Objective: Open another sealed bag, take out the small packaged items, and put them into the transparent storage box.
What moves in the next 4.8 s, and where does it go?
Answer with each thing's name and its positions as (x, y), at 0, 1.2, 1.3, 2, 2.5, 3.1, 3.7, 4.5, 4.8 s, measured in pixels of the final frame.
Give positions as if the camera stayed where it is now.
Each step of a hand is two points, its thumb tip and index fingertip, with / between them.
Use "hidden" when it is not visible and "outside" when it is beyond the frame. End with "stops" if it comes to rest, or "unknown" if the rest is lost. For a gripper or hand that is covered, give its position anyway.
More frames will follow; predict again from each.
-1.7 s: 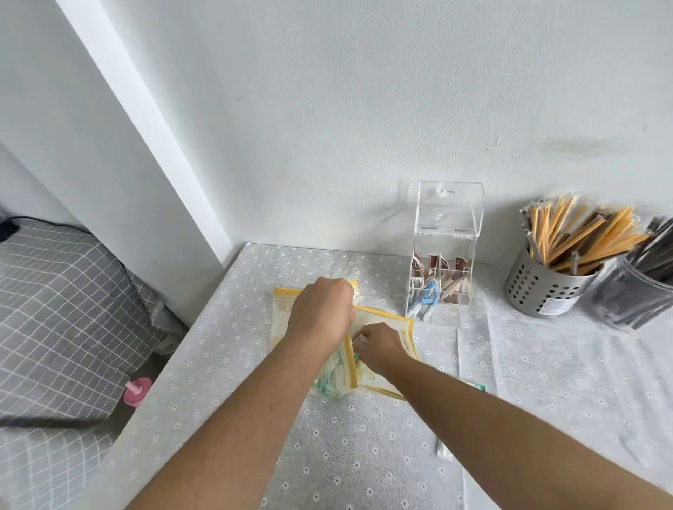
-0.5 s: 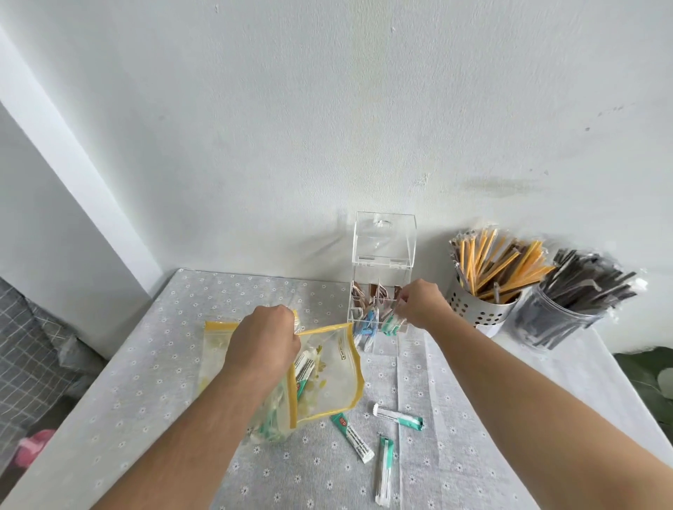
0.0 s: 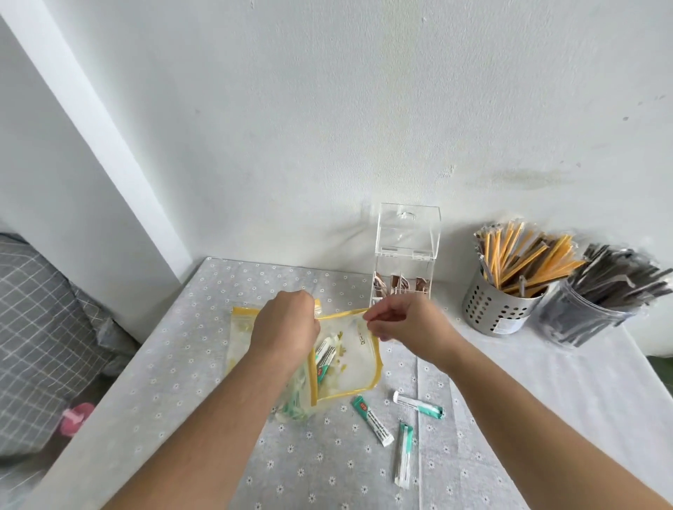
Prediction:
clear zip bag with yellow seal: (321, 366) (303, 379) (304, 380) (303, 381) (298, 379) (314, 367) (311, 369) (304, 386) (302, 388)
small bunch of green and white sachets: hidden hidden hidden hidden (310, 382) (426, 297) (409, 325) stops
left hand: (306, 317)/(303, 324) (298, 332)/(290, 340) (298, 331)/(290, 340) (298, 330)/(290, 339) (297, 326)/(290, 334) (307, 322)/(301, 330) (303, 321)/(300, 327) (305, 333)/(302, 340) (300, 328)/(300, 336)
right hand: (371, 328)/(365, 322) (297, 384)/(298, 383) (295, 382)/(304, 382) (305, 384)/(305, 379) (310, 372)/(303, 370) (449, 284)/(435, 287) (395, 300)/(392, 293) (320, 363)/(315, 367) (317, 358)/(313, 361)

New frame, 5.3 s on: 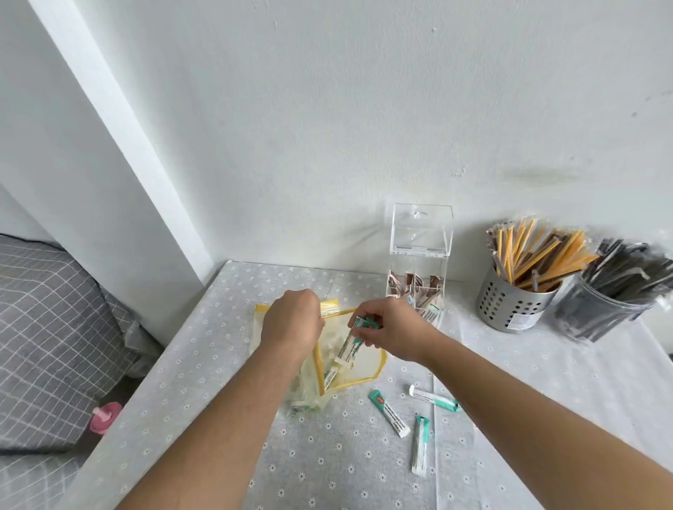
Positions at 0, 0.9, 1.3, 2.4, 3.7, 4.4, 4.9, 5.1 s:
clear zip bag with yellow seal: (326, 363) (331, 358) (327, 358) (326, 379) (334, 366) stops
small bunch of green and white sachets: (352, 343) (428, 305) hidden hidden hidden hidden hidden hidden
small bunch of green and white sachets: hidden hidden hidden hidden (441, 296) (427, 313) stops
left hand: (316, 318)/(313, 323) (318, 314)/(318, 321) (317, 313)/(316, 320) (321, 325)/(320, 332) stops
right hand: (355, 331)/(354, 329) (436, 288)/(437, 291) (372, 326)/(365, 317) (317, 382)/(318, 378) (458, 288)/(456, 289) (437, 294)/(434, 299) (435, 298)/(429, 307) (440, 289)/(425, 302)

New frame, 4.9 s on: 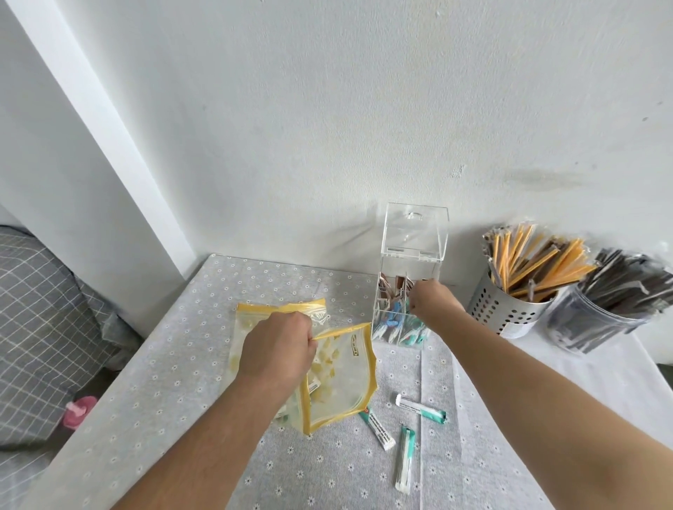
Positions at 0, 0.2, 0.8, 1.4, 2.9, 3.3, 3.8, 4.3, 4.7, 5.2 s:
clear zip bag with yellow seal: (316, 382) (314, 381) (302, 389) (302, 399) (322, 384) (320, 381) (319, 378) (302, 373) (277, 328) (274, 333)
small bunch of green and white sachets: (313, 386) (312, 385) (302, 406) hidden (427, 301) (416, 315) (414, 325) hidden hidden hidden
left hand: (311, 333)/(305, 343) (307, 332)/(303, 342) (301, 336)/(295, 348) (291, 348)/(290, 354) (310, 339)/(307, 347) (310, 335)/(306, 342) (312, 333)/(308, 340) (301, 311)/(297, 319) (209, 316)/(242, 319) (234, 330)/(232, 345)
right hand: (425, 304)/(419, 313) (431, 295)/(415, 308) (311, 391)/(297, 368) (301, 392)/(301, 388) (449, 291)/(443, 293) (428, 297)/(414, 300) (414, 306)/(407, 308) (345, 373)/(332, 353) (310, 322)/(308, 326) (308, 314)/(306, 322)

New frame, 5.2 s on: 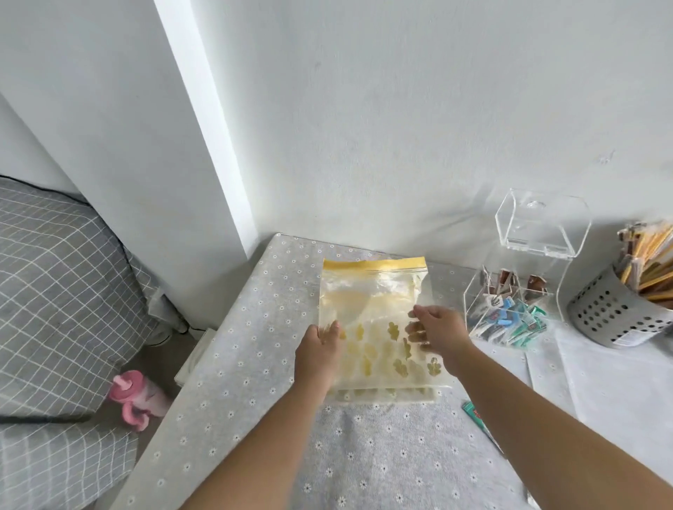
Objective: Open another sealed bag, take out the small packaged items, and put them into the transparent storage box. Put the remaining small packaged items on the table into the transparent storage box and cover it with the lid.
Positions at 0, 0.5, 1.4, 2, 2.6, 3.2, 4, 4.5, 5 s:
clear zip bag with yellow seal: (379, 326) (365, 322) (379, 331) (402, 317) stops
green and white sachet with red logo: (478, 423) (478, 423) (478, 423) (481, 420) (528, 297) (525, 308) hidden hidden hidden
green and white sachet: (537, 416) (537, 416) (544, 421) (549, 424) (600, 307) (557, 303) (541, 311) (531, 320) hidden
left hand: (337, 320)/(330, 336) (361, 338)/(355, 305) (414, 355)/(402, 315) (485, 420)/(485, 412) (531, 282)/(531, 280) (517, 289)/(529, 296) (521, 319)/(516, 294) (510, 308)/(498, 304) (504, 306)/(501, 302)
right hand: (415, 308)/(409, 316) (378, 317)/(376, 291) (487, 354)/(481, 339) (573, 427)/(568, 426) (616, 289)/(607, 284) (558, 291)/(552, 288) (543, 297)/(537, 295) (532, 299)/(522, 301) (546, 290)/(536, 294)

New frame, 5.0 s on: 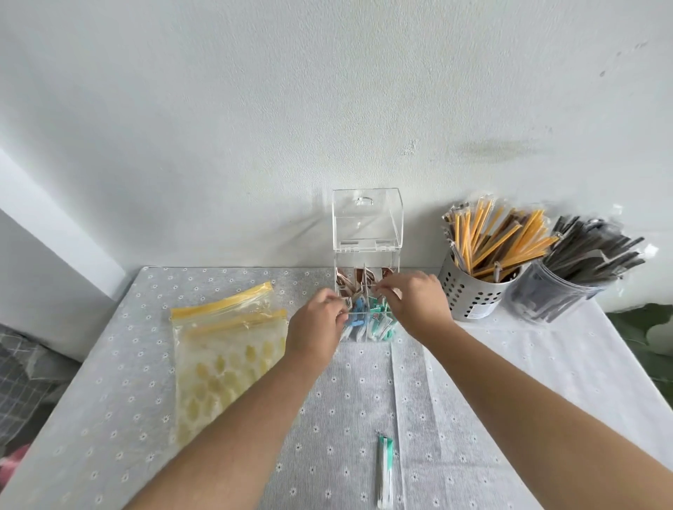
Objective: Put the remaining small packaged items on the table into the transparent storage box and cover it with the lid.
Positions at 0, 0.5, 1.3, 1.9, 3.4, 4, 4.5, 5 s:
transparent storage box with hinged lid: (367, 297) (367, 297) (367, 297) (367, 297) (365, 292) (366, 295) (367, 294) (369, 272)
green and white sachet: (385, 471) (385, 471) (395, 305) (377, 305) hidden hidden hidden hidden
left hand: (345, 310)/(346, 306) (333, 311)/(337, 310) (331, 315)/(343, 307) (333, 313)/(345, 294) (357, 240)/(338, 211) (359, 315)/(330, 275) (351, 298)/(351, 260) (354, 274)/(355, 245)
right hand: (383, 286)/(378, 290) (389, 460)/(368, 439) (410, 301)/(402, 294) (382, 290)/(377, 288) (395, 214)/(394, 224) (406, 295)/(403, 283) (387, 305)/(382, 279) (389, 279)/(385, 260)

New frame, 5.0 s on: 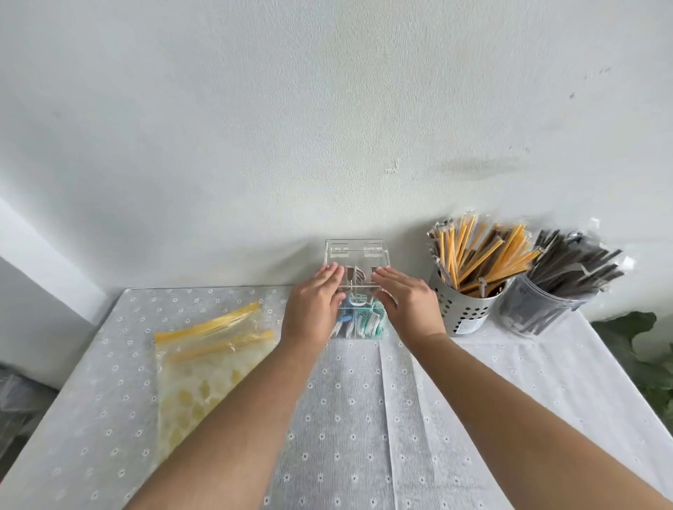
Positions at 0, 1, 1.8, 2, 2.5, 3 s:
clear zip bag with yellow seal: (208, 373) (224, 390) (228, 382) (236, 376) (392, 408) outside
clear zip bag with yellow seal: (214, 393) (214, 393) (203, 413) (204, 410) (402, 493) hidden
transparent storage box with hinged lid: (356, 290) (356, 275) (356, 275) (356, 275) (356, 275) hidden
left hand: (341, 293)/(341, 264) (231, 346)/(214, 315) (178, 370)/(155, 360) (177, 366)/(171, 359) (328, 377)/(326, 364) outside
right hand: (377, 297)/(372, 278) (301, 339)/(298, 328) (249, 352)/(261, 346) (263, 346)/(263, 342) (455, 391)/(456, 387) unknown

